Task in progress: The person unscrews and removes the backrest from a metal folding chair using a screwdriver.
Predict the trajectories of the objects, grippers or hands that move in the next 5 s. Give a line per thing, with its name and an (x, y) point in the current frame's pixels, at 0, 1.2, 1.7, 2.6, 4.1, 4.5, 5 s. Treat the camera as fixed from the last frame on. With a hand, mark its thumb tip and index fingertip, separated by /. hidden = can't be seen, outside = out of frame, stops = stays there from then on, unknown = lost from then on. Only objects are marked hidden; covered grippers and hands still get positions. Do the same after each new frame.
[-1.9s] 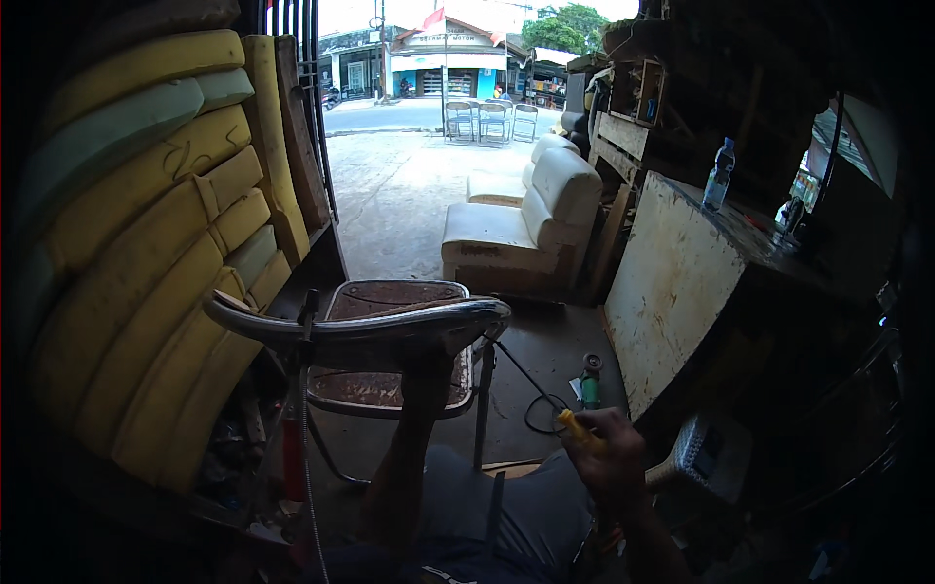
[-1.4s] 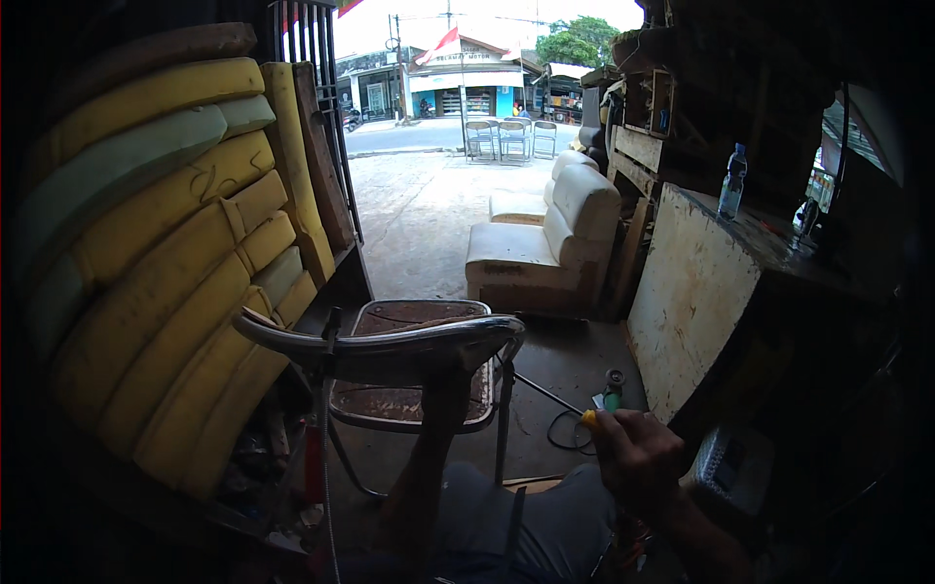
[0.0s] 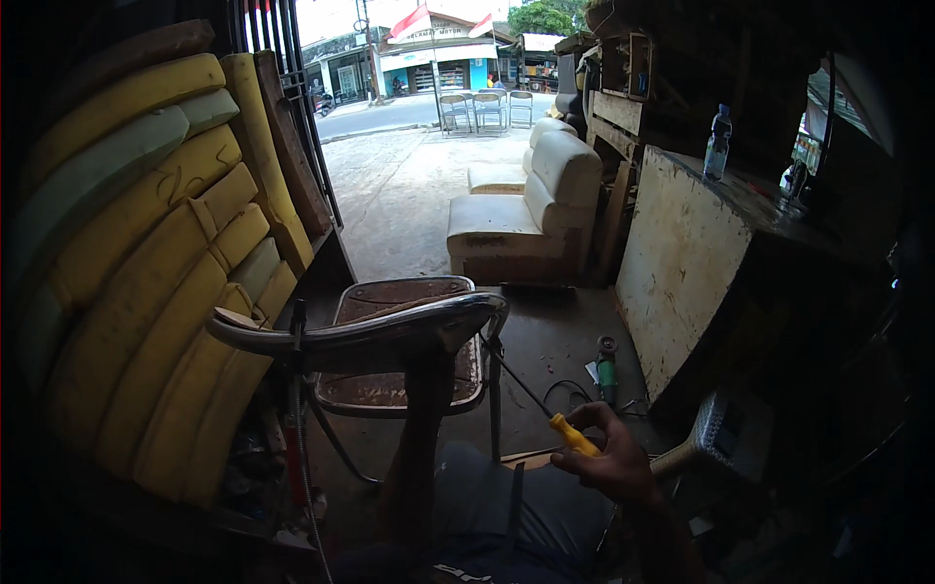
yellow-handled screwdriver: (558, 422) (548, 423) (558, 417) (547, 421) (543, 427) (548, 418) (539, 424)
right hand: (567, 437)/(573, 418) (561, 436)/(548, 427) (573, 430)/(565, 415) (553, 451)/(558, 426) (549, 440)/(552, 424) stops

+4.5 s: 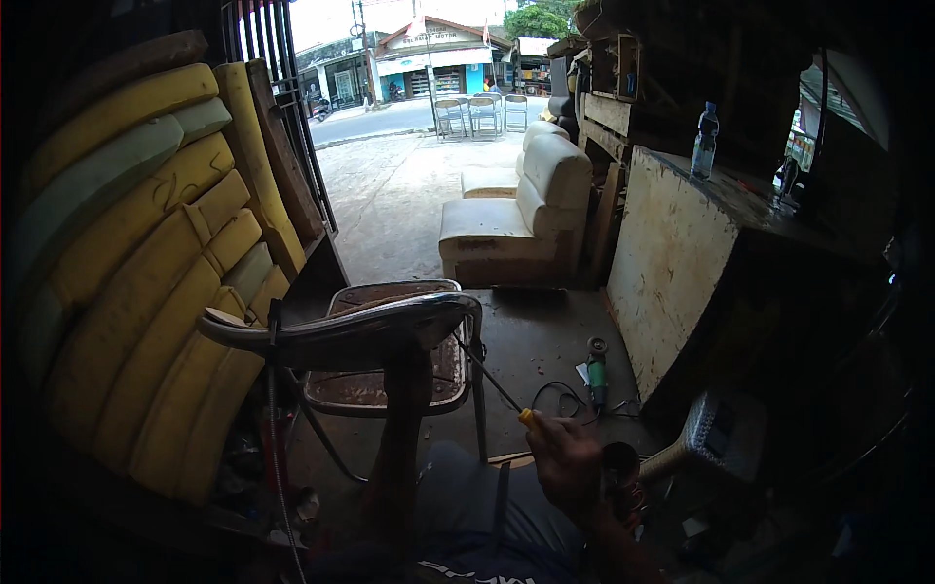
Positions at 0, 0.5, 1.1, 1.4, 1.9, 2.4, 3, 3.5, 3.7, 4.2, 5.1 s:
yellow-handled screwdriver: (526, 416) (517, 422) (514, 424) (524, 419) (526, 416) (525, 418) (510, 422) (503, 418) (504, 416) (498, 411) (491, 413)
left hand: (423, 354)/(409, 336) (417, 351)/(412, 337) (432, 351)/(422, 336) (429, 351)/(414, 335) (412, 353)/(415, 333) (460, 374)/(484, 358) (474, 369)/(495, 365) (472, 367)/(484, 363) (470, 369)/(481, 363) (466, 359)/(478, 353) (463, 355)/(474, 350)
right hand: (531, 434)/(532, 425) (532, 434)/(525, 427) (526, 446)/(541, 419) (539, 428)/(530, 427) (547, 419)/(535, 413) (536, 429)/(540, 425) (520, 437)/(527, 431) (522, 445)/(513, 440) (512, 450)/(523, 433) (517, 452)/(510, 435) (528, 447)/(505, 435)

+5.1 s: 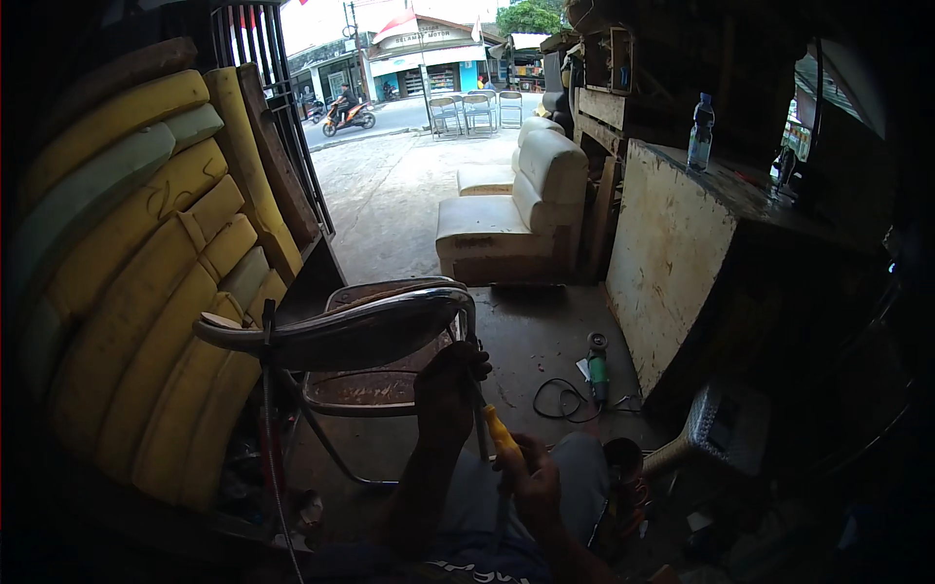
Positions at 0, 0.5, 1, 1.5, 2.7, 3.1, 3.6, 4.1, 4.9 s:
yellow-handled screwdriver: (489, 413) (493, 410) (492, 408) (476, 412) (480, 407) (470, 411) (487, 407) (487, 409) (502, 403)
left hand: (460, 355)/(471, 350) (461, 355)/(474, 348) (448, 355)/(457, 346) (440, 351)/(452, 342) (436, 341)/(442, 332) (427, 339)/(436, 331) (389, 348)/(397, 322) (391, 343)/(393, 316) (394, 345)/(395, 323)
right hand: (527, 447)/(504, 435) (526, 446)/(504, 440) (519, 450)/(501, 447) (490, 460)/(486, 445) (512, 445)/(502, 434) (507, 439)/(495, 422) (510, 433)/(504, 422) (493, 437)/(501, 417) (505, 424)/(514, 416)

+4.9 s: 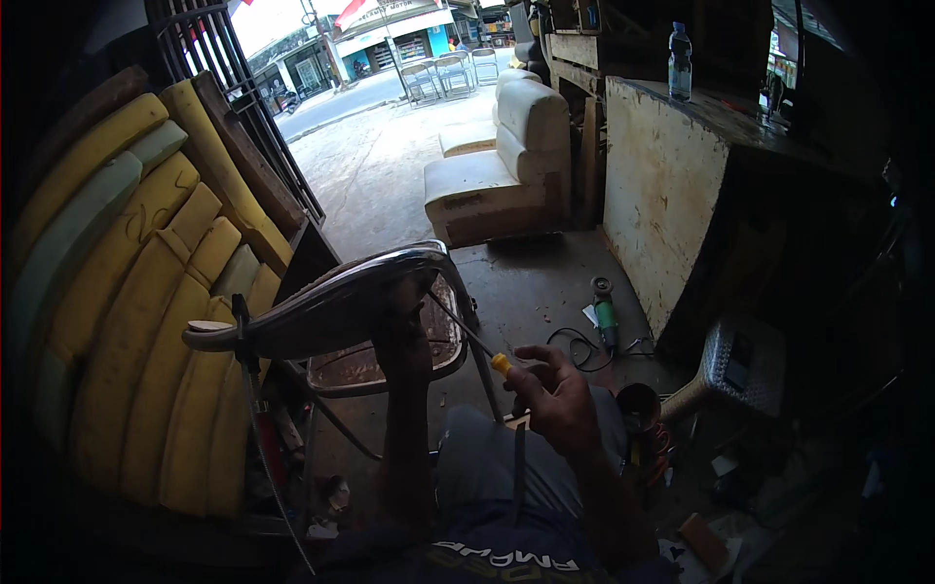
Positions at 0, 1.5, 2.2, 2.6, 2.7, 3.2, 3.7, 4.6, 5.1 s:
metal folding chair: (365, 321) (381, 317) (373, 321) (377, 319) (376, 317) (369, 318) (368, 317) (382, 313) (414, 301)
yellow-handled screwdriver: (498, 362) (509, 365) (511, 363) (508, 357) (505, 359) (508, 355) (555, 401) (645, 316) (701, 191)
left hand: (384, 317)/(382, 294) (429, 316)/(424, 305) (431, 313)/(426, 305) (428, 312)/(422, 301) (428, 311)/(422, 299) (421, 309)/(409, 295) (314, 361)/(315, 336) (447, 313)/(441, 290) (490, 300)/(501, 277)
right hand: (503, 385)/(513, 374) (516, 384)/(516, 370) (520, 384)/(524, 359) (517, 381)/(517, 356) (515, 380)/(515, 355) (514, 385)/(519, 348) (557, 415)/(561, 395) (623, 333)/(625, 331) (680, 203)/(691, 193)

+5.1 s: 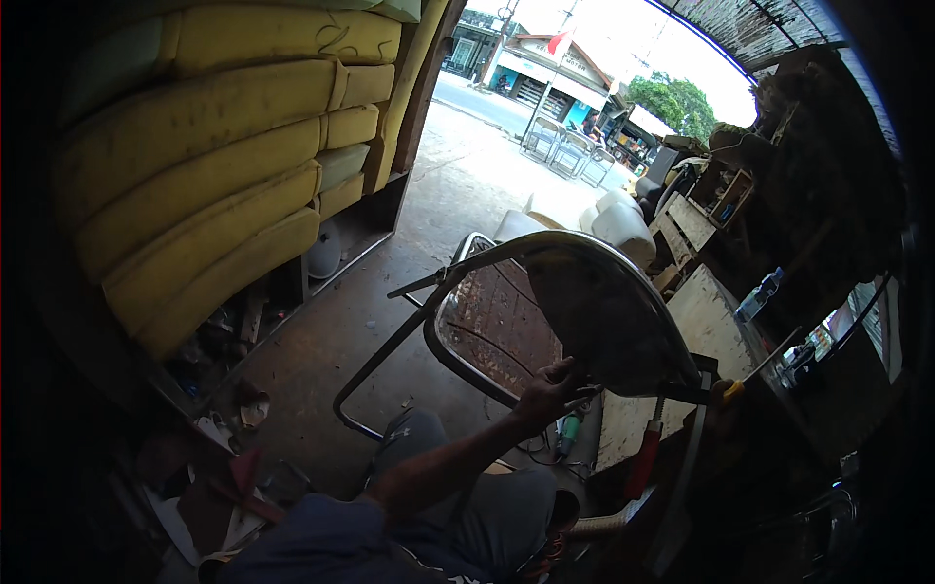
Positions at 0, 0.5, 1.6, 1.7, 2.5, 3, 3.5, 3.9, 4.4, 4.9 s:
metal folding chair: (504, 321) (496, 317) (474, 276) (470, 275) (499, 279) (502, 293) (475, 297) (494, 293) (498, 272) (480, 274)
yellow-handled screwdriver: (736, 388) (732, 389) (702, 178) (700, 176) (697, 132) (721, 162) (683, 262) (663, 287) (551, 510) hidden
left hand: (576, 366)/(586, 355) (522, 298)/(539, 289) (506, 216)/(511, 213) (500, 217)/(506, 214) (472, 563)/(501, 549) (456, 562)/(485, 544) (454, 531)/(487, 516) (459, 258)/(455, 214) (495, 296)/(488, 278) (535, 349)/(540, 327)
right hand: (720, 387)/(731, 386) (709, 373)/(718, 375) (699, 217)/(702, 215) (698, 214)/(700, 212) (676, 134)/(682, 125) (686, 173)/(694, 155) (666, 257)/(659, 252) (639, 281)/(641, 274) (536, 509)/(543, 508) (466, 494)/(480, 487)

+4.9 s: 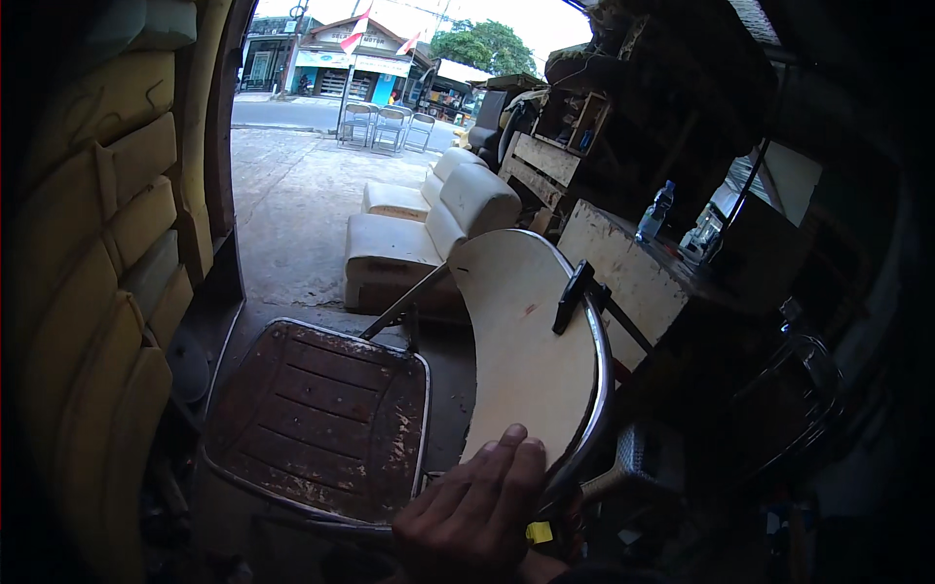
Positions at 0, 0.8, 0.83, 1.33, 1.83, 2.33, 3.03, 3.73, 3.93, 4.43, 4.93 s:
metal folding chair: (409, 409) (427, 387) (433, 388) (459, 405) (482, 428) (371, 413) (384, 400) (378, 404) (383, 405) (367, 404) (484, 431)
yellow-handled screwdriver: hidden hidden hidden (467, 493) (471, 488) (547, 487) (597, 520) (497, 547) (502, 555) (507, 532) (517, 527)
tan square seat pad: hidden hidden hidden (464, 493) (470, 493) (527, 483) (648, 546) stops
small yellow cardboard box of screws: (539, 533) (539, 533) (539, 533) (539, 533) (539, 533) (539, 533) (539, 533) (524, 545) (524, 546) (523, 538) (523, 538)
left hand: (535, 474)/(531, 450) (507, 485)/(508, 465) (507, 486)/(508, 465) (489, 482)/(478, 466) (446, 471)/(410, 469) (277, 470)/(246, 442) (270, 436)/(260, 403) (266, 439)/(263, 405) (272, 449)/(275, 407) (256, 466)/(227, 428) (446, 461)/(410, 455)
right hand: (475, 532)/(482, 518) (476, 522)/(482, 503) (475, 521)/(481, 502) (469, 504)/(470, 485) (479, 495)/(475, 473) (537, 489)/(546, 486) (595, 522)/(596, 518) (493, 553)/(495, 544) (500, 555)/(498, 549) (515, 533)/(510, 543) (516, 534)/(516, 537)

